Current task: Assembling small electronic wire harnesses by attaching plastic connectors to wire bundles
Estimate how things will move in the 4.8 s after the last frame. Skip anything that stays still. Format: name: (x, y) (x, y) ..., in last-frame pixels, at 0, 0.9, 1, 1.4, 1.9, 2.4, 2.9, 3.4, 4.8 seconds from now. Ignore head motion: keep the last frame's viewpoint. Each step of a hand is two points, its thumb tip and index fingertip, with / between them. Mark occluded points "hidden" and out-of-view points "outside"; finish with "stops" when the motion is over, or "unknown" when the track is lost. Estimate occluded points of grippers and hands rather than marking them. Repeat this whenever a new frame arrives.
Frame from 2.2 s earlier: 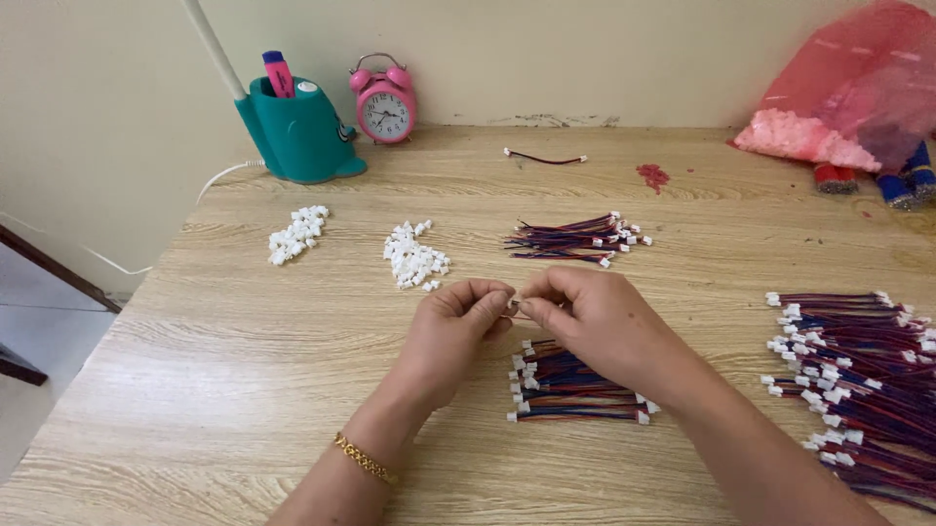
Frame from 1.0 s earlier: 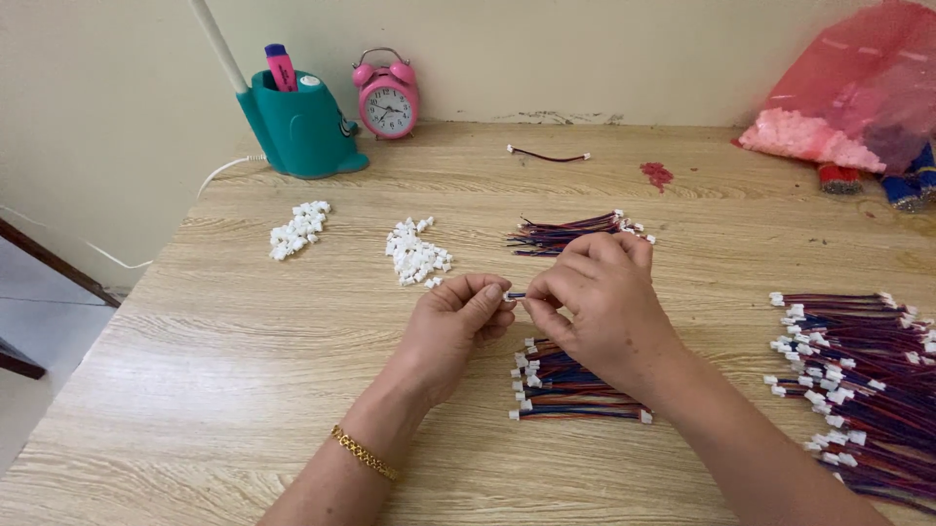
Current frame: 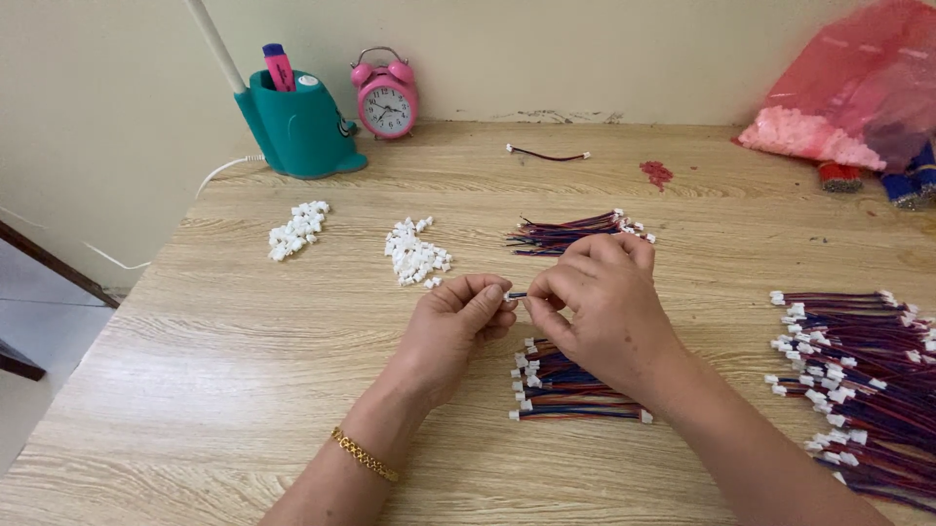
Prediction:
bunch of finished wire harnesses: (576, 389) (576, 389) (576, 389) (603, 370) (600, 372) (601, 366) (580, 380) stops
red and blue wire harness: hidden hidden hidden hidden hidden hidden (554, 304) (550, 313) (531, 302)
left hand: (499, 287)/(507, 285) (531, 317)/(534, 319) (545, 323)/(541, 320) (578, 383)/(573, 341) (570, 366)/(568, 336) (582, 425)/(582, 327) (549, 320)/(542, 289) (535, 320)/(542, 322) (517, 306)/(518, 305)
right hand: (533, 293)/(540, 306) (640, 245)/(629, 237) (634, 252)/(620, 250) (617, 248)/(604, 242) (620, 253)/(604, 249) (622, 253)/(611, 254) (572, 306)/(557, 309) (560, 308)/(557, 316) (543, 300)/(546, 310)

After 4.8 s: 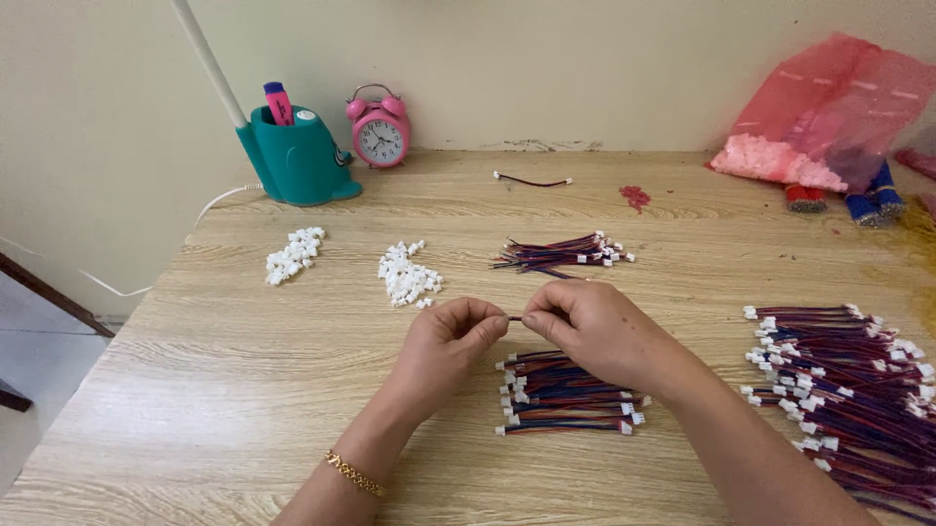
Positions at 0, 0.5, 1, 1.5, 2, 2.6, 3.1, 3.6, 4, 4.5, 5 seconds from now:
left hand: (503, 323)/(505, 322) (498, 310)/(496, 312) (498, 314)/(499, 310) (436, 293)/(442, 277) (456, 306)/(463, 286) (496, 304)/(500, 304) stops
right hand: (528, 316)/(531, 326) (527, 306)/(519, 309) (517, 310)/(514, 318) (528, 315)/(525, 322) (525, 313)/(520, 321) (525, 315)/(521, 323) (525, 315)/(523, 322) (528, 316)/(525, 325) stops

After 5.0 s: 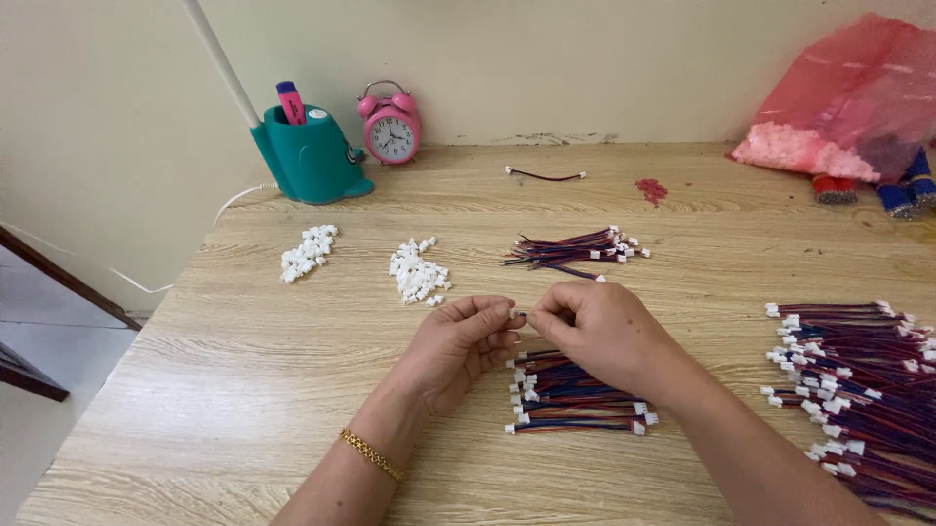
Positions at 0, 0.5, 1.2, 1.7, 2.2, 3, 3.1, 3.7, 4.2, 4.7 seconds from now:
left hand: (507, 307)/(512, 305) (511, 308)/(514, 307) (512, 311)/(514, 312) (500, 298)/(501, 300) (498, 301)/(499, 290) (499, 303)/(501, 291) (500, 304)/(501, 291) (498, 302)/(504, 291) (500, 305)/(505, 296) (512, 316)/(515, 308)
right hand: (539, 318)/(536, 328) (538, 320)/(539, 333) (535, 316)/(535, 329) (523, 307)/(514, 306) (519, 314)/(527, 323) (528, 308)/(533, 321) (528, 306)/(530, 318) (524, 308)/(524, 312) (521, 307)/(526, 317) (545, 321)/(550, 322)

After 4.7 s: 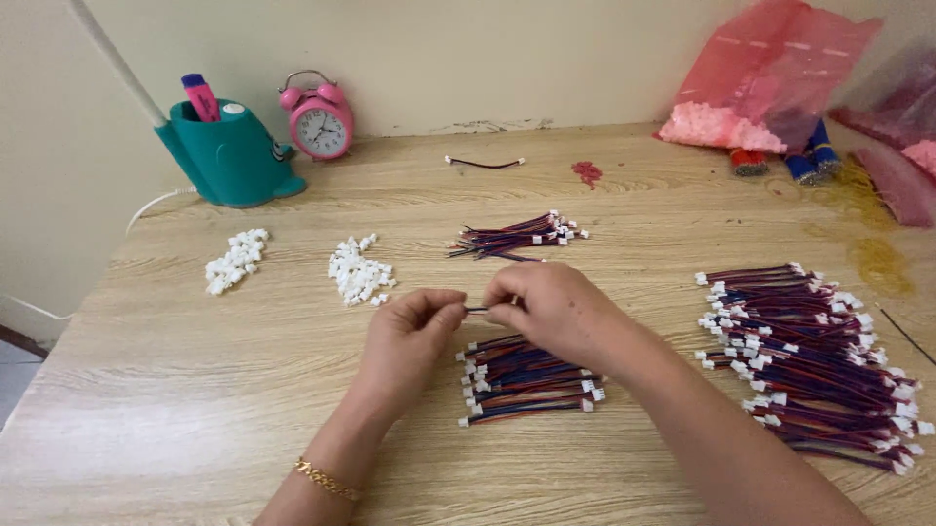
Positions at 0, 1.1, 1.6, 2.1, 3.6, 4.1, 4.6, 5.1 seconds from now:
bunch of finished wire harnesses: (529, 380) (582, 325) (763, 299) hidden hidden hidden hidden hidden
bunch of unfinished red and blue wires: (518, 238) (518, 238) (518, 238) (518, 238) (518, 281) (494, 283) stops
red and blue wire harness: hidden hidden hidden hidden hidden (511, 265) (487, 301) (489, 308)
left hand: (460, 309)/(462, 300) (472, 335)/(478, 327) (462, 335)/(471, 326) (476, 329)/(484, 323) (463, 334)/(473, 321) (460, 304)/(459, 270) (478, 318)/(486, 309) (478, 313)/(494, 302)
right hand: (490, 311)/(496, 311) (606, 349)/(580, 345) (769, 310)/(742, 281) (619, 232)/(594, 215) (538, 275)/(544, 274) (540, 266)/(532, 267) (522, 271)/(507, 275) (506, 312)/(492, 294)

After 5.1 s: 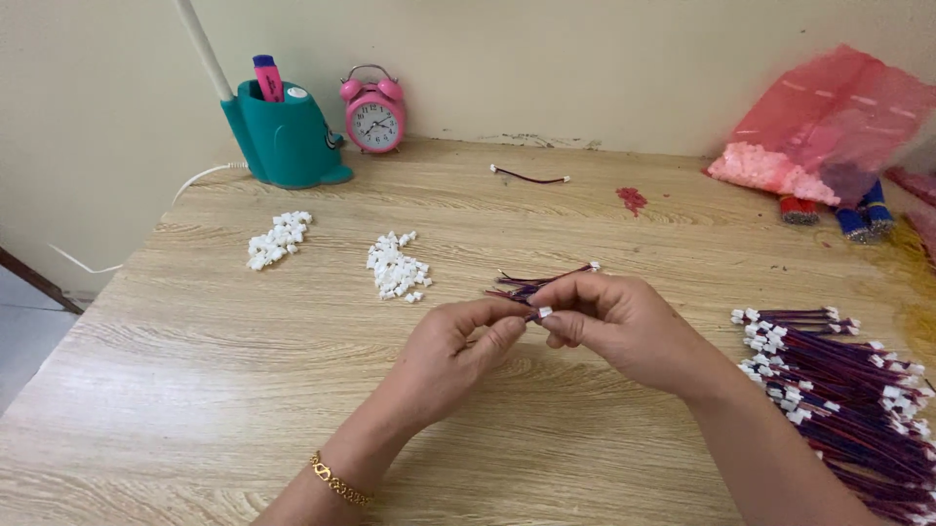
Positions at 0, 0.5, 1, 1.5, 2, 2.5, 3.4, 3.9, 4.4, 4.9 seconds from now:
red and blue wire harness: (529, 317) (530, 331) (542, 321) (519, 323) (520, 317) (518, 327) (512, 344) (522, 331) stops
left hand: (522, 320)/(535, 312) (514, 340)/(517, 338) (493, 327)/(492, 344) (513, 335)/(511, 328) (506, 321)/(503, 323) (506, 331)/(507, 324) (418, 301)/(420, 296) (495, 330)/(498, 318) (510, 332)/(509, 318) (507, 330)/(506, 316)
right hand: (545, 323)/(531, 304) (547, 331)/(537, 318) (596, 295)/(589, 284) (529, 327)/(523, 327) (533, 318)/(529, 328) (531, 329)/(521, 328) (519, 350)/(513, 352) (529, 341)/(530, 341) (530, 335)/(533, 341) (535, 336)/(539, 339)

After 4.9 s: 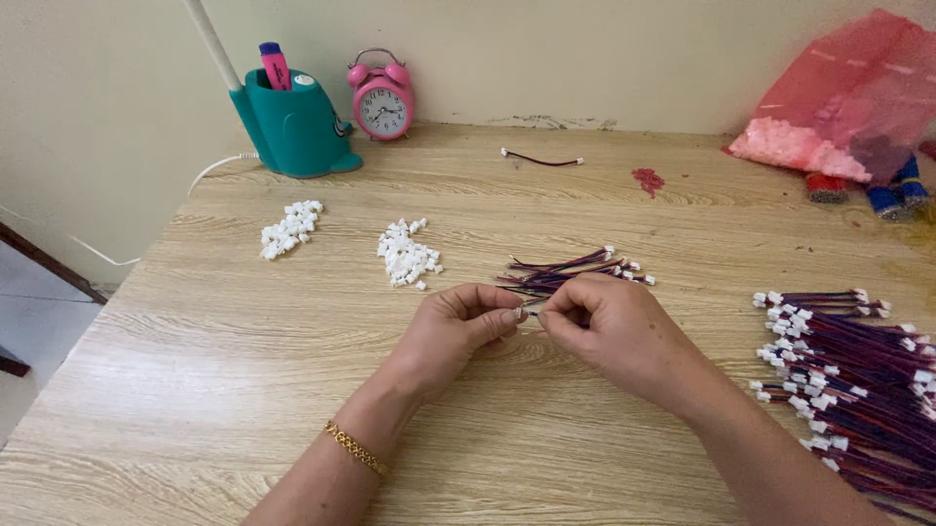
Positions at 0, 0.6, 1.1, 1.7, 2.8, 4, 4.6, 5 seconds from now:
red and blue wire harness: (535, 314) (537, 318) (535, 320) (531, 315) (525, 306) (532, 304) (577, 381) (577, 381)
small white plastic connector: (521, 313) (523, 316) (528, 319) (526, 313) (513, 307) (519, 308) (518, 384) (518, 384)
left hand: (519, 317)/(518, 303) (520, 322)/(520, 308) (525, 326)/(524, 312) (524, 317)/(523, 305) (511, 307)/(514, 300) (516, 313)/(519, 300) (528, 368)/(531, 360) (542, 356)/(540, 356)
right hand: (547, 323)/(551, 326) (546, 324)/(550, 329) (542, 318)/(540, 328) (540, 316)/(536, 322) (535, 310)/(544, 316) (541, 308)/(546, 309) (601, 288)/(610, 288) (606, 281)/(599, 275)

